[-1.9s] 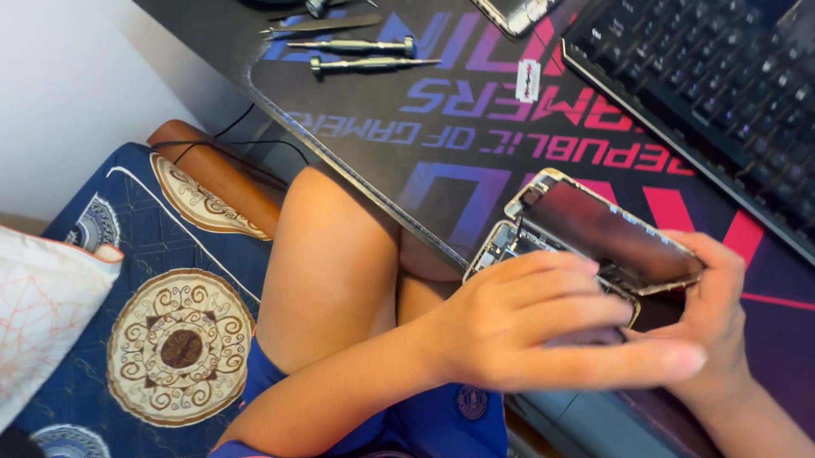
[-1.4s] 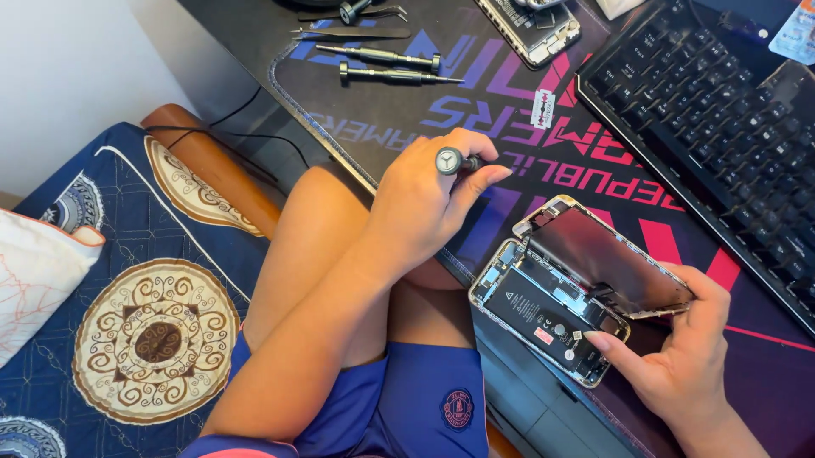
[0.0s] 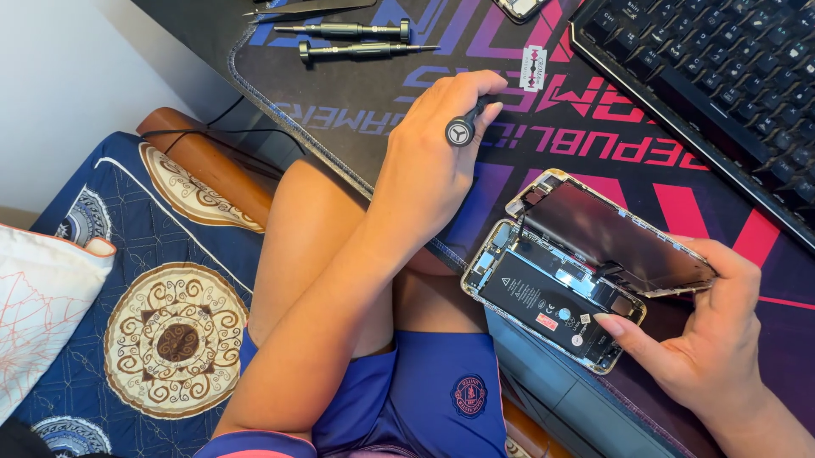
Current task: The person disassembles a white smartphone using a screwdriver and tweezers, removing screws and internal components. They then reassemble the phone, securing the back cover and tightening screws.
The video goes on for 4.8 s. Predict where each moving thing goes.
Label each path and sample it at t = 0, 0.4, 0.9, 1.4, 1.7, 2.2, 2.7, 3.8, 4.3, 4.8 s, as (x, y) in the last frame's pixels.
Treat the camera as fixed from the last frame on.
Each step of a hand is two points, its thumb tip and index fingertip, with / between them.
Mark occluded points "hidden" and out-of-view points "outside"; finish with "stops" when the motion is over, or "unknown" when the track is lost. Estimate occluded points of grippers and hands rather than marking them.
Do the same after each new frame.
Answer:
dark precision screwdriver: (472, 117) (465, 128) (442, 229) (439, 230) (439, 232) (439, 233) (432, 230) (425, 239) stops
left hand: (490, 112)/(500, 92) (483, 114)/(499, 97) (437, 221)/(461, 212) (436, 220)/(457, 211) (433, 227)/(456, 214) (434, 220)/(456, 214) (436, 226)/(453, 219) (445, 235)/(445, 220) stops

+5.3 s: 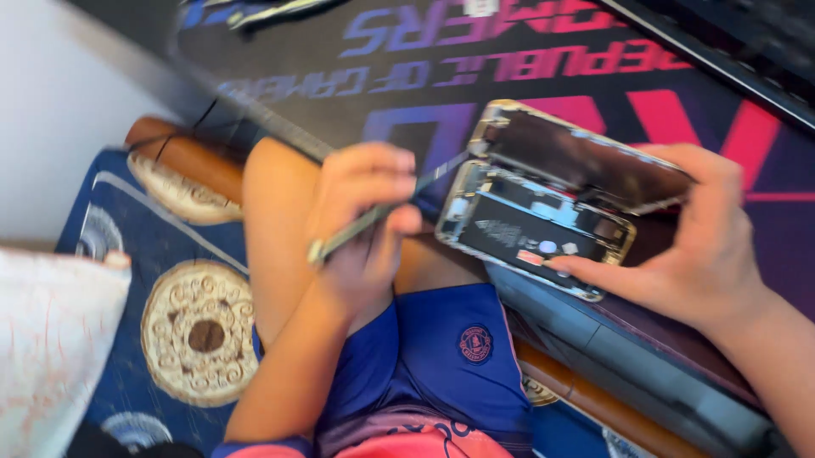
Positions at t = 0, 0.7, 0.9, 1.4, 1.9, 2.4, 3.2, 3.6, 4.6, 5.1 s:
white smartphone: (550, 204) (555, 208) (553, 206) (552, 204) (553, 201) (553, 195) (552, 194) (536, 229) (563, 252) (566, 266)
dark precision screwdriver: (382, 212) (562, 250) (564, 249) (573, 250) (604, 242) (619, 243) (625, 250) (576, 364) (398, 67) (398, 67)
left hand: (411, 219)/(408, 186) (583, 245)/(583, 270) (584, 242)/(591, 270) (588, 243)/(621, 265) (617, 246)/(672, 240) (647, 246)/(675, 241) (639, 253)/(688, 254) (535, 430)/(561, 433) (397, 87)/(376, 55) (389, 99)/(356, 67)
right hand: (564, 268)/(648, 145) (556, 270)/(646, 155) (557, 271)/(645, 156) (557, 261)/(643, 157) (574, 236)/(646, 157) (576, 240)/(646, 157) (593, 220)/(647, 158) (616, 232)/(632, 195) (565, 317)/(591, 217) (572, 322)/(577, 219)

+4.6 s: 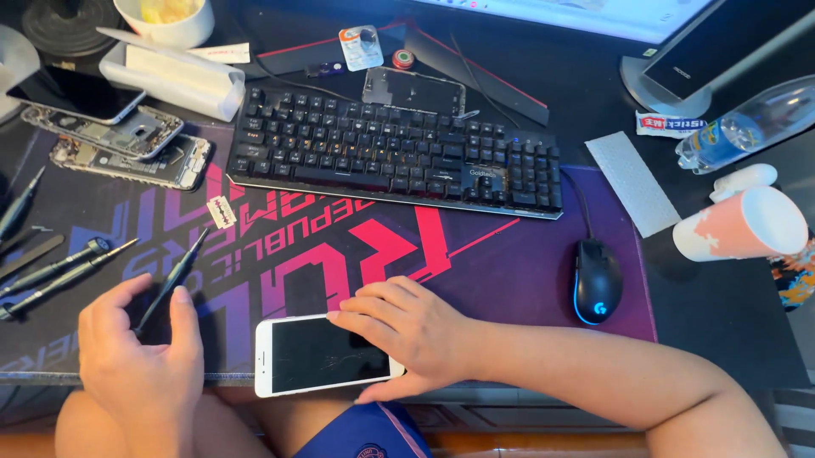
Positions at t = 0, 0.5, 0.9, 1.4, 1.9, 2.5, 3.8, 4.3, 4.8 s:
white smartphone: (331, 352) (357, 357) (384, 286) (399, 332) (418, 315) (427, 323) (353, 306) (364, 334) (367, 331)
left hand: (174, 293)/(143, 281) (154, 311)/(114, 302) (359, 300)/(354, 265) (377, 323)/(359, 315) (422, 346)/(414, 312) (428, 355)/(422, 320) (295, 325)/(341, 312) (320, 350)/(318, 348) (325, 353)/(321, 350)
right hand: (358, 399)/(336, 319) (387, 397)/(345, 321) (396, 295)/(388, 260) (413, 324)/(386, 280) (455, 346)/(424, 266) (491, 375)/(418, 274) (393, 354)/(381, 321) (382, 323)/(378, 311) (385, 312)/(397, 302)

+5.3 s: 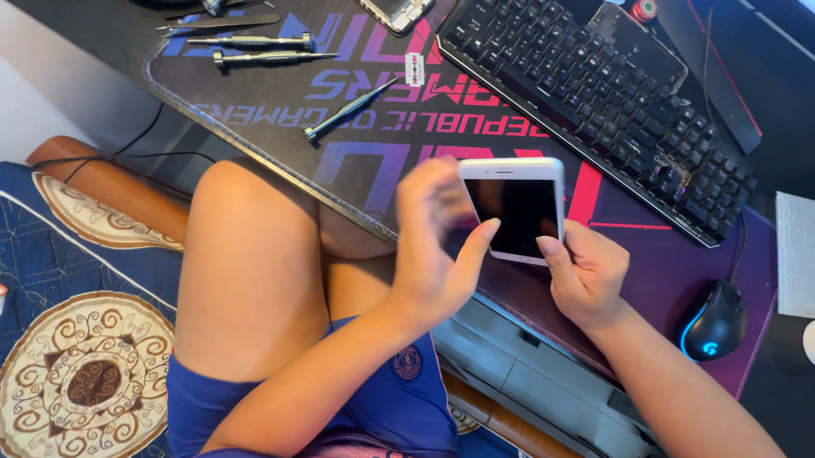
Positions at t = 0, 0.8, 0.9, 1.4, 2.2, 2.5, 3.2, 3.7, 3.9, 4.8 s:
white smartphone: (512, 210) (484, 229) (481, 224) (460, 222) (481, 213) (468, 219) (533, 248) (520, 265) (508, 266) (505, 233)
left hand: (488, 215)/(453, 171) (481, 209)/(468, 219) (478, 206)/(467, 211) (484, 217)/(494, 218) (513, 229)/(518, 208) (489, 224)/(478, 219) (485, 247)/(498, 236) (544, 299)/(542, 284) (529, 303)/(527, 289) (465, 224)/(461, 218)
right hand: (546, 241)/(542, 240) (513, 250)/(543, 231) (519, 241)/(548, 239) (521, 241)/(530, 240) (523, 250)/(534, 242) (521, 247)/(517, 231) (565, 249)/(551, 224) (540, 310)/(540, 275) (539, 299)/(528, 273) (518, 251)/(526, 244)

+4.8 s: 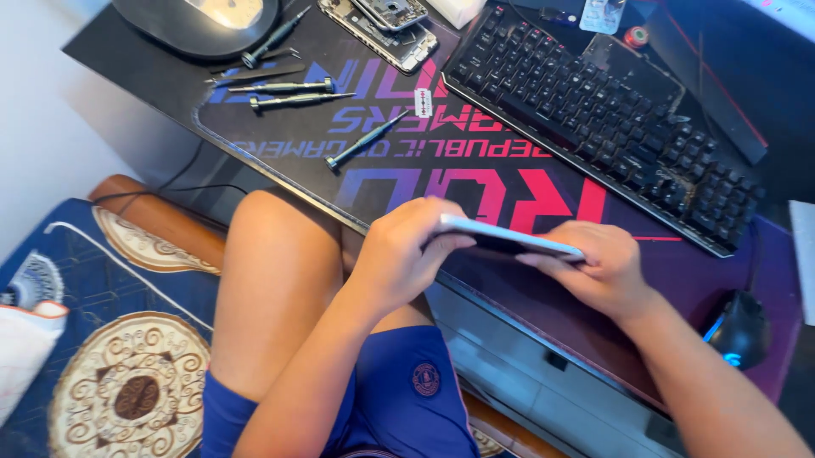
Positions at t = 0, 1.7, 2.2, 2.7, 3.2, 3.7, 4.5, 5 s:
white smartphone: (509, 238) (669, 66) (669, 66) (669, 66) (669, 66) (669, 66) (669, 66) hidden
black phone screen panel: hidden outside outside (573, 32) (668, 67) (651, 64) (651, 64) hidden
open silver phone housing: (390, 9) (390, 9) (390, 9) (390, 9) (390, 9) (430, 71) (496, 174) (529, 207)
left hand: (472, 232)/(468, 226) outside/(576, 6) unknown
right hand: (527, 259)/(534, 251) (451, 359)/(473, 350) (454, 344)/(472, 339) (442, 345)/(473, 343) (443, 348)/(470, 343) (447, 347)/(472, 345) (566, 312)/(501, 260) (549, 195)/(556, 198)

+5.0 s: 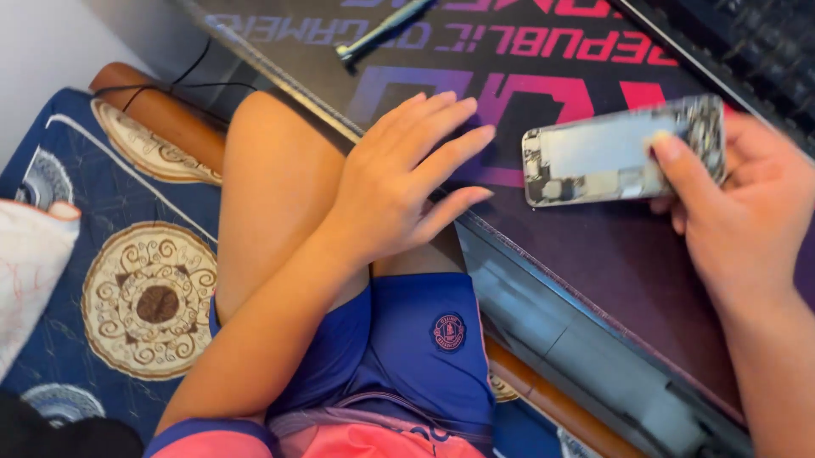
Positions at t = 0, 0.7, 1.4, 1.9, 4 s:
open silver phone housing: (624, 153) (609, 160) (609, 171) (624, 171) (624, 171)
left hand: (487, 186)/(485, 133) (539, 252)/(537, 233) (511, 158)/(528, 148) (381, 25)/outside unknown
right hand: (659, 136)/(668, 141) (620, 136)/(661, 88) (624, 133)/(642, 99) (589, 233)/(639, 160) (575, 254)/(632, 190)

